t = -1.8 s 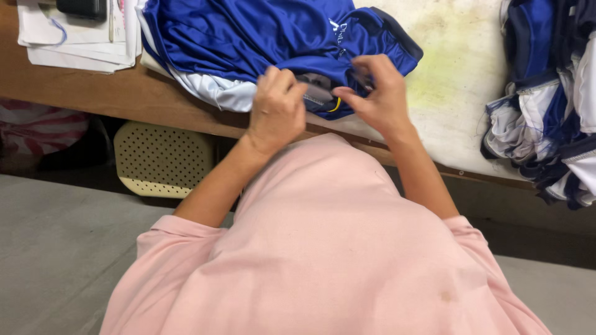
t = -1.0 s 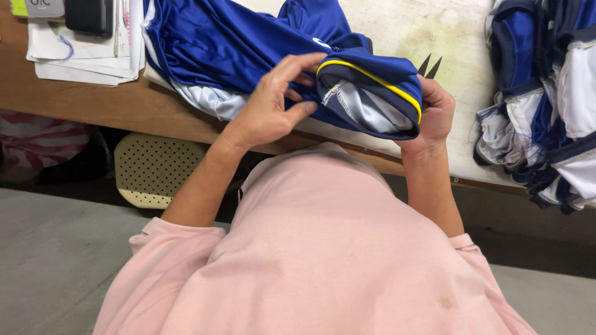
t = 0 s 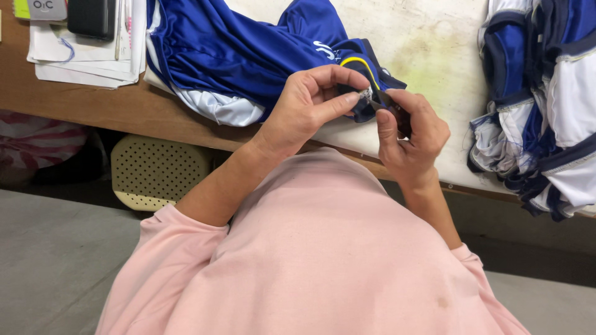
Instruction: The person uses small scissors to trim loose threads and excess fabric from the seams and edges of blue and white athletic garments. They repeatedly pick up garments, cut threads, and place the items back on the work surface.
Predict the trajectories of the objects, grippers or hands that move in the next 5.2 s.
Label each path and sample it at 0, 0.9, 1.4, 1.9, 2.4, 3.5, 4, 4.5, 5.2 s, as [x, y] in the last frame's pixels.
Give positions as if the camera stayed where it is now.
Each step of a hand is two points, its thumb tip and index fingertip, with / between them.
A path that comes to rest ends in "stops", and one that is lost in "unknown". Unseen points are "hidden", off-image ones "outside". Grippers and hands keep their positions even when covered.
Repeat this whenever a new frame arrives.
blue jersey with yellow-trimmed cuffs: [261, 56] [265, 57] [249, 68] [276, 72] [312, 96] [422, 63] [368, 63] [383, 73] [391, 66]
small thread snips: [391, 108] [385, 105] [392, 99] [341, 77] [358, 41] hidden [367, 127] [368, 114] [369, 87]
left hand: [355, 99]/[365, 85] [364, 103]/[373, 84] [342, 108]/[356, 75] [220, 49]/[199, 35] [293, 65]/[298, 51] [279, 88]/[294, 85] [262, 14]/outside outside [282, 96]/[279, 5]
right hand: [380, 106]/[392, 96] [379, 101]/[389, 96] [375, 104]/[385, 92] [337, 83]/[341, 67] [326, 60]/[325, 45] [526, 33]/[546, 20] [374, 130]/[381, 106] [522, 105]/[527, 86] [337, 83]/[342, 72]

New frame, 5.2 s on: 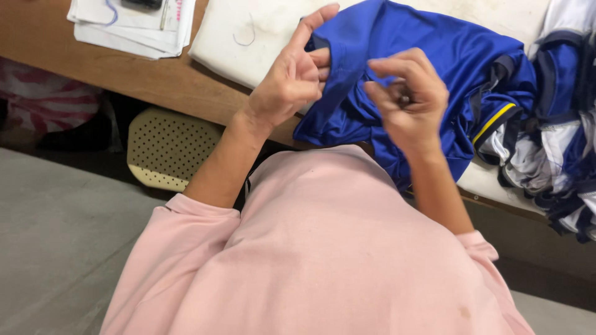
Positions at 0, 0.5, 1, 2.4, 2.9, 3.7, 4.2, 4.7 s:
blue jersey with yellow-trimmed cuffs: [428, 79] [448, 96] [390, 89] [423, 85] [397, 95] [415, 85] [382, 71] [414, 89]
small thread snips: [402, 96] [413, 32] hidden [344, 37] [477, 117] [446, 150] [499, 103] [504, 138]
left hand: [317, 95]/[328, 8] [343, 83]/[345, 50] [299, 33]/[301, 39] [277, 16]/[285, 36] [274, 58]/[254, 48] [388, 128]/[394, 118] [450, 115]/[448, 105] [360, 32]/[359, 35]
right hand: [372, 88]/[379, 79] [379, 43]/[383, 46] outside/[429, 4] [336, 40]/[352, 46] [457, 116]/[481, 115] [444, 135]/[449, 138] [487, 96]/[487, 98] [484, 114]/[489, 117]

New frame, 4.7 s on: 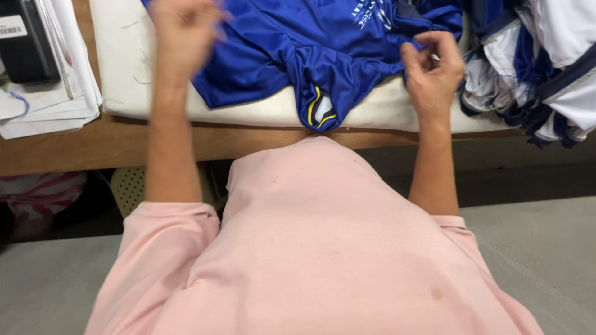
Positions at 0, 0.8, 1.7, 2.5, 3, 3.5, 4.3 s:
blue jersey with yellow-trimmed cuffs: [317, 47] [303, 43] [293, 46] [287, 44] [294, 38] [304, 31] [307, 40]
small thread snips: [432, 59] [400, 60] [339, 107] [347, 95] [363, 61] [375, 58] [386, 83]
left hand: [232, 12]/[233, 15] [276, 72]/[284, 66] [300, 100]/[302, 89] [297, 99]/[298, 91] [278, 69]/[292, 68] [255, 67]/[271, 65] [215, 78]/[223, 67]
right hand: [403, 42]/[410, 42] [387, 67]/[385, 75] [334, 100]/[341, 96] [341, 95]/[349, 97] [345, 72]/[340, 79] [362, 66]/[351, 72] [391, 80]/[383, 67]

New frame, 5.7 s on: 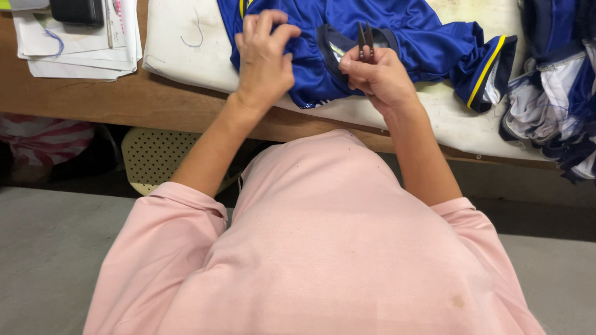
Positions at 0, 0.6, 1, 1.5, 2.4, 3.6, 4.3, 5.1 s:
blue jersey with yellow-trimmed cuffs: [359, 47] [360, 37] [360, 37] [359, 39] [360, 41] [339, 44] [379, 49] [347, 53]
small thread snips: [366, 45] [339, 55] [327, 58] [321, 57] [349, 62] [476, 41] [544, 35] [469, 72]
left hand: [295, 59]/[305, 37] [314, 48]/[309, 51] [312, 43]/[309, 47] [312, 45]/[310, 47] [313, 55]/[310, 55] [380, 90]/[372, 72] [326, 54]/outside [302, 55]/[298, 24]
right hand: [343, 64]/[345, 65] [332, 67]/[342, 54] [321, 64]/[336, 60] [320, 60]/[333, 63] [338, 66]/[351, 58] [461, 47]/[481, 39] [509, 44]/[515, 50] [434, 75]/[454, 60]

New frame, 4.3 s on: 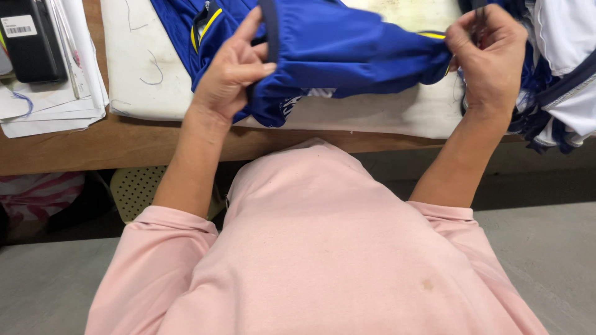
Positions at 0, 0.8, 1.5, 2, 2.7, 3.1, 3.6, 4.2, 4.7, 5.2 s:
blue jersey with yellow-trimmed cuffs: [321, 56] [295, 63] hidden hidden hidden hidden hidden hidden hidden hidden
small thread snips: [480, 17] [421, 62] [585, 125] outside [283, 100] outside [366, 56] [301, 64] [280, 72] [281, 68]
white inside-out jersey with navy trim: [570, 42] [570, 42] [570, 42] outside outside outside [269, 119] [278, 123] [274, 123] [271, 121]
left hand: [271, 69]/[270, 3] [253, 72]/[242, 44] unknown
right hand: [449, 30]/[456, 35] [390, 70]/[405, 53] [548, 118]/[549, 110] outside [268, 109]/[263, 71] outside [356, 57]/[369, 51] [301, 69]/[300, 76] [276, 76]/[288, 74] [277, 75]/[291, 73]

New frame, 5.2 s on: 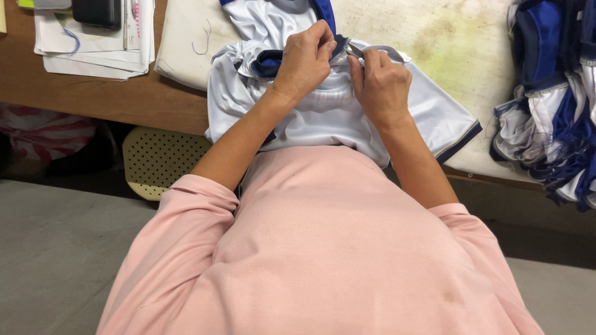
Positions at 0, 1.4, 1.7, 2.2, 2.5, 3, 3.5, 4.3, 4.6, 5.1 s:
small thread snips: [357, 52] [358, 62] [354, 61] [351, 56] [351, 56] [458, 45] [379, 66] [354, 46] [354, 52] [356, 82]
white inside-out jersey with navy trim: [331, 102] [331, 104] [331, 104] [336, 108] [336, 109] [345, 93] [351, 89] [344, 94] stops
left hand: [334, 42]/[328, 46] [333, 24]/[323, 33] [326, 45]/[320, 42] [338, 41]/[331, 40] [335, 35]/[329, 36] [282, 78]/[277, 60] [308, 82]/[321, 54] [320, 84]/[311, 74] [304, 100]/[339, 81] [306, 101]/[330, 52]
right hand: [350, 59]/[364, 60] [350, 59]/[360, 62] [349, 60]/[360, 62] [347, 58]/[359, 64] [350, 55]/[360, 63] [438, 40]/[445, 47] [361, 79]/[364, 48] [339, 55]/[339, 59] [343, 56]/[346, 65] [349, 82]/[355, 86]

